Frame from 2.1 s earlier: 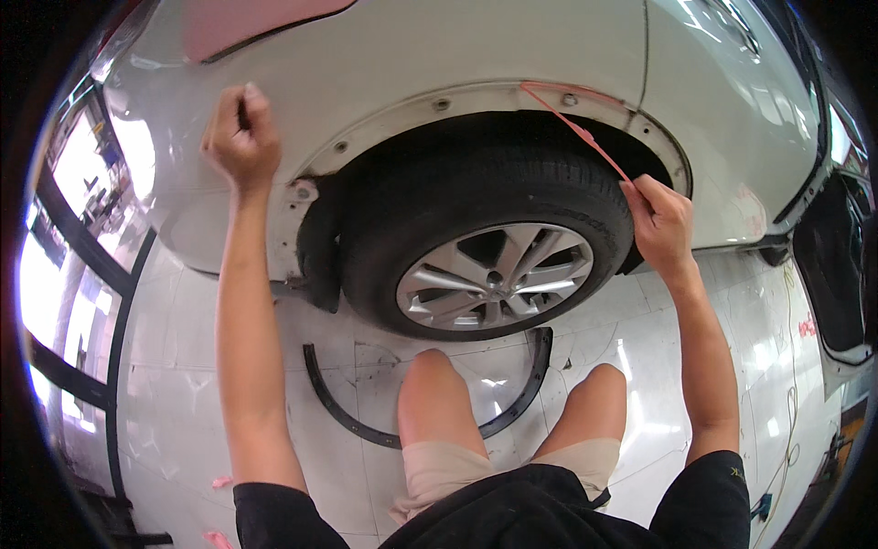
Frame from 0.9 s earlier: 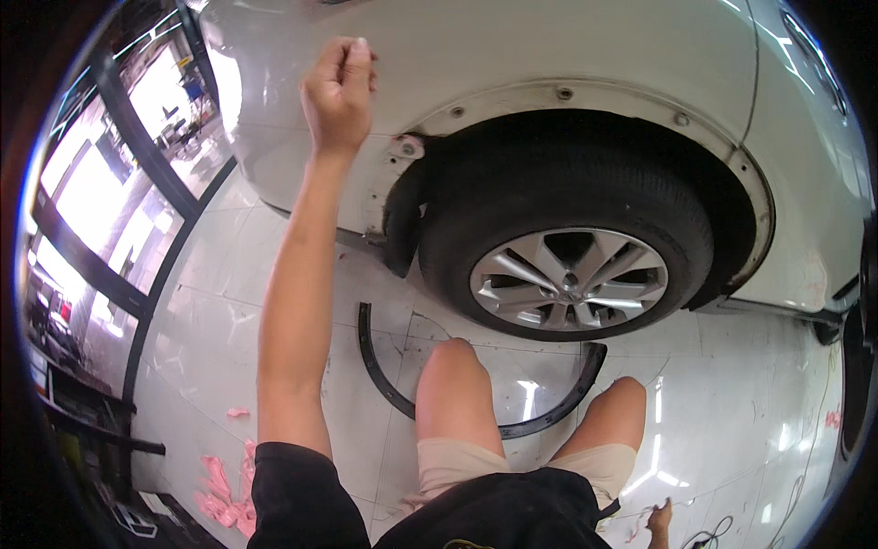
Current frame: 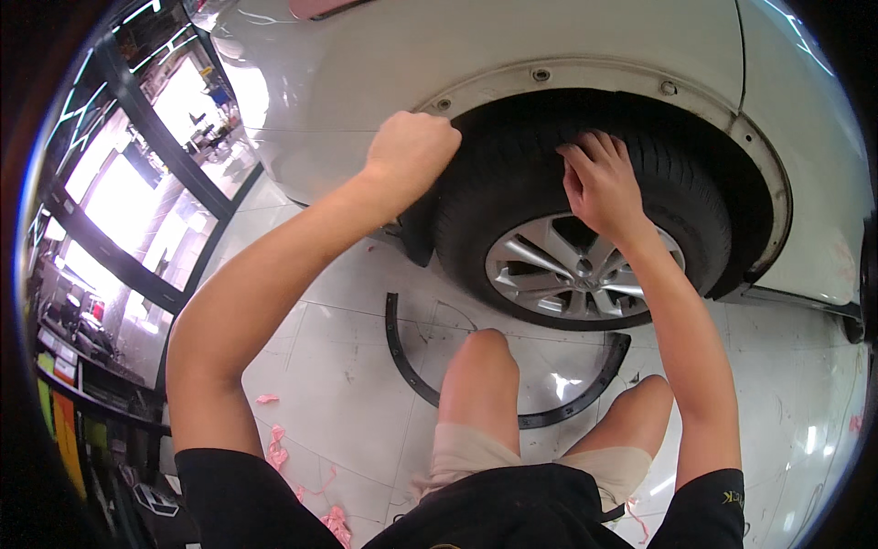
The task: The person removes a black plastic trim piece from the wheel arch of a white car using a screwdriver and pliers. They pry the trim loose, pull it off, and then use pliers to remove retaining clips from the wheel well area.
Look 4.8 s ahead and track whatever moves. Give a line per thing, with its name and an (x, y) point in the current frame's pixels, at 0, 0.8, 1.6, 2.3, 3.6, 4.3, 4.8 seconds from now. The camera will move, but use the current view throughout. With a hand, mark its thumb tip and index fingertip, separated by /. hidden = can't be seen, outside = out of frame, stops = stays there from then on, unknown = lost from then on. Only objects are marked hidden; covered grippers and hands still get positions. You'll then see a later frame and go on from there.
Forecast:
small pink film scrap: hidden hidden (399, 142) (330, 206) hidden hidden hidden
left hand: (426, 149)/(421, 153) (403, 154)/(403, 156) (397, 131)/(374, 144) (322, 219)/(320, 227) (545, 439)/(542, 437) (550, 165)/(545, 151) (562, 128)/(545, 112)
right hand: (579, 171)/(571, 152) (556, 165)/(560, 143) (558, 167)/(560, 143) (558, 168)/(559, 139) (548, 151)/(555, 125) (613, 197)/(614, 173) (776, 186)/(772, 196)

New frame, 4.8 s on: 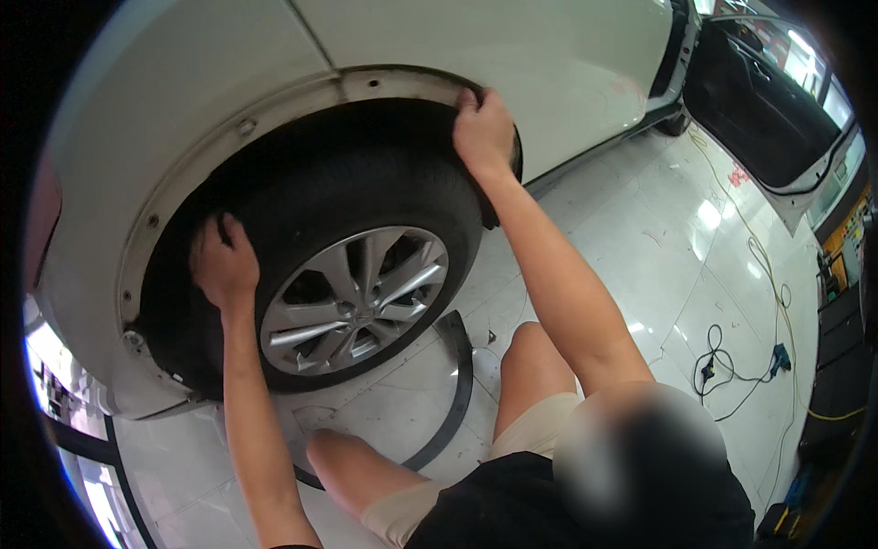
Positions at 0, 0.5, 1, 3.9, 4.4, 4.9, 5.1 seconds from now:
right hand: (471, 89)/(478, 99) (477, 92)/(486, 95) (351, 143)/(358, 142) (634, 434)/(636, 424) (634, 439)/(636, 430) (583, 493)/(581, 488) (586, 485)/(581, 483)

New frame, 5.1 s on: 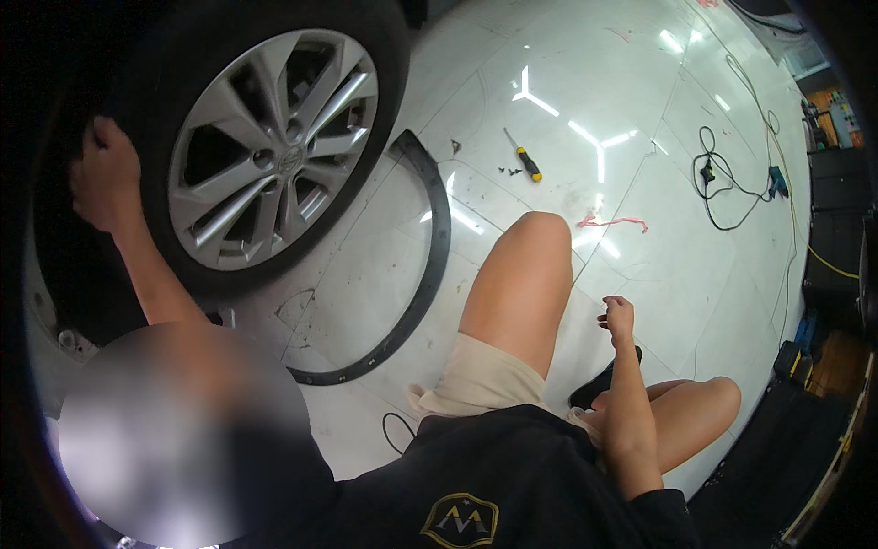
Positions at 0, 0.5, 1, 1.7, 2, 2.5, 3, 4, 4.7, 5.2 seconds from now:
right hand: (607, 301)/(602, 300) (596, 313)/(594, 309) (653, 234)/(656, 227) (854, 382)/(859, 356) (839, 432)/(836, 421) (798, 477)/(794, 476) unknown

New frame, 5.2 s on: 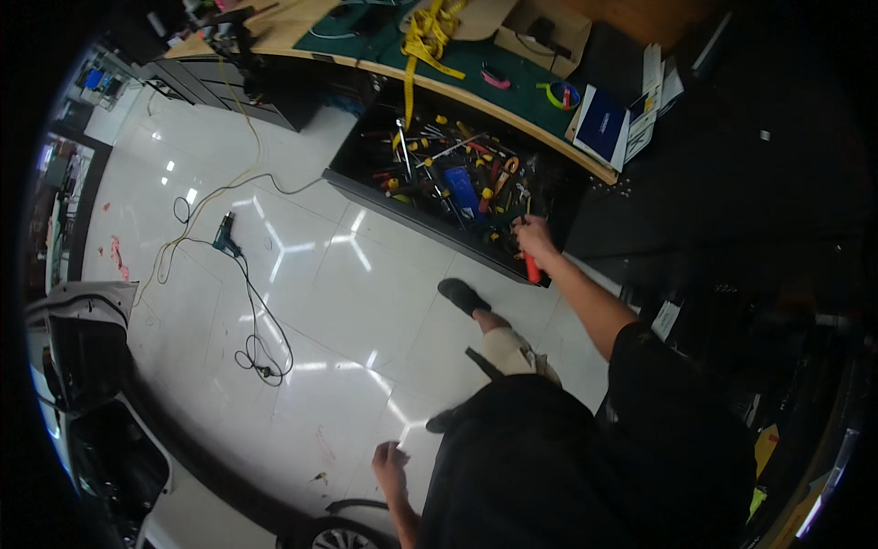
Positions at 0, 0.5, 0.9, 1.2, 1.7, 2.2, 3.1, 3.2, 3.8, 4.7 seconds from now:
red-handled pry tool: (531, 254) (515, 250) (502, 246) (502, 246) (502, 246) (502, 246) (502, 246) (502, 246) (502, 246) hidden
red-handled clip pliers: hidden hidden hidden hidden hidden hidden hidden hidden (496, 168) (386, 531)
orange masking tape roll: (510, 166) (510, 166) (510, 166) (510, 166) hidden hidden hidden hidden (536, 184) hidden
left hand: (395, 442)/(401, 442) (402, 409)/(405, 412) (429, 424)/(432, 426) (429, 429)/(433, 430) (426, 427)/(431, 429) (420, 420)/(423, 422) (413, 415)/(414, 417) (413, 417)/(415, 419) (427, 395)/(429, 396) (402, 517)/(401, 509)
right hand: (514, 227)/(511, 225) (489, 236)/(485, 231) (483, 217)/(480, 219) (478, 184)/(480, 187) (492, 159)/(488, 146) (484, 165)/(485, 142) (503, 175)/(504, 176) (507, 176)/(507, 177) (525, 164)/(528, 160) (374, 535)/(359, 542)

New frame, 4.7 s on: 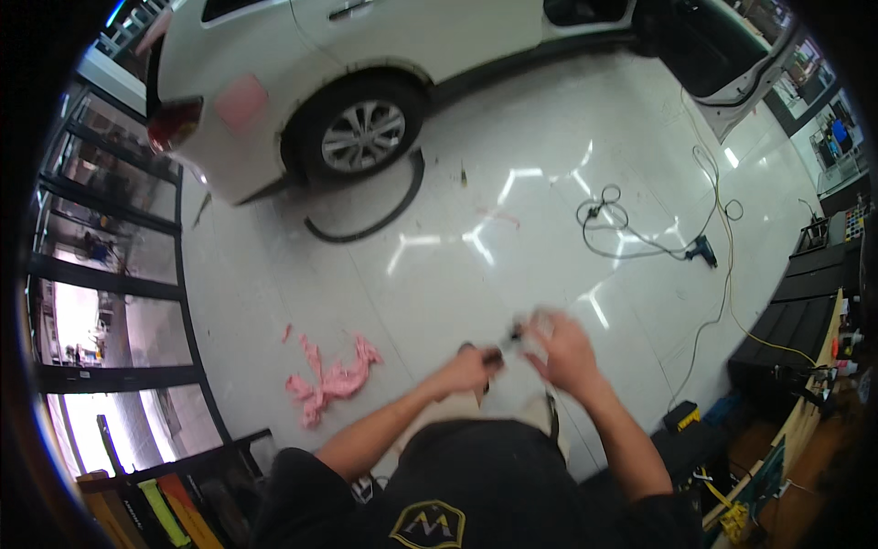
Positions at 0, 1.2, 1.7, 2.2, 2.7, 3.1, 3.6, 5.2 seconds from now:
red-handled clip pliers: (502, 346) (356, 107) (340, 100) stops
left hand: (501, 369)/(499, 362) (346, 92)/(351, 94) (331, 84)/(335, 86) (331, 81)/(330, 90) (330, 84)/(329, 90) (330, 84)/(330, 90) (331, 84)/(337, 85) (338, 66)/(340, 56)
right hand: (530, 355)/(534, 329) (365, 127)/(362, 112) (348, 119)/(344, 101) (349, 114)/(345, 96) (346, 120)/(342, 101) (347, 119)/(343, 101) (351, 115)/(347, 99) (347, 108)/(349, 102)

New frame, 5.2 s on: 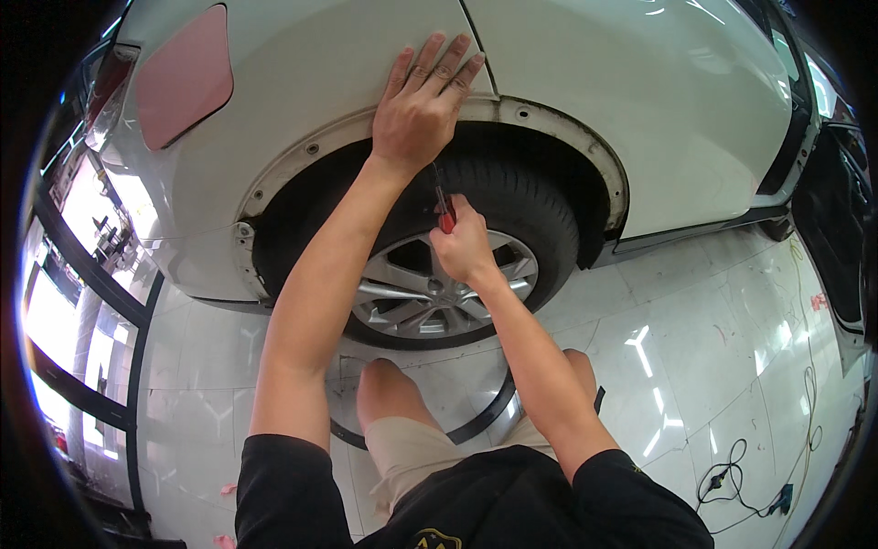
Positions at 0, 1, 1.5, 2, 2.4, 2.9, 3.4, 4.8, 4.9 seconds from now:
red-handled clip pliers: (440, 196) (449, 245) (640, 364) (674, 391) (669, 394) (673, 396) (673, 400) (564, 205) (564, 204)
small plastic retaining clip: (417, 112) (417, 112) (417, 112) (417, 112) (417, 112) (668, 318) hidden hidden hidden
right hand: (438, 226)/(445, 211) (441, 290)/(454, 271) (627, 391)/(638, 380) (667, 402)/(681, 399) (663, 405)/(676, 401) (665, 406)/(679, 403) (668, 406)/(680, 406) (548, 244)/(550, 207) (550, 244)/(552, 207)

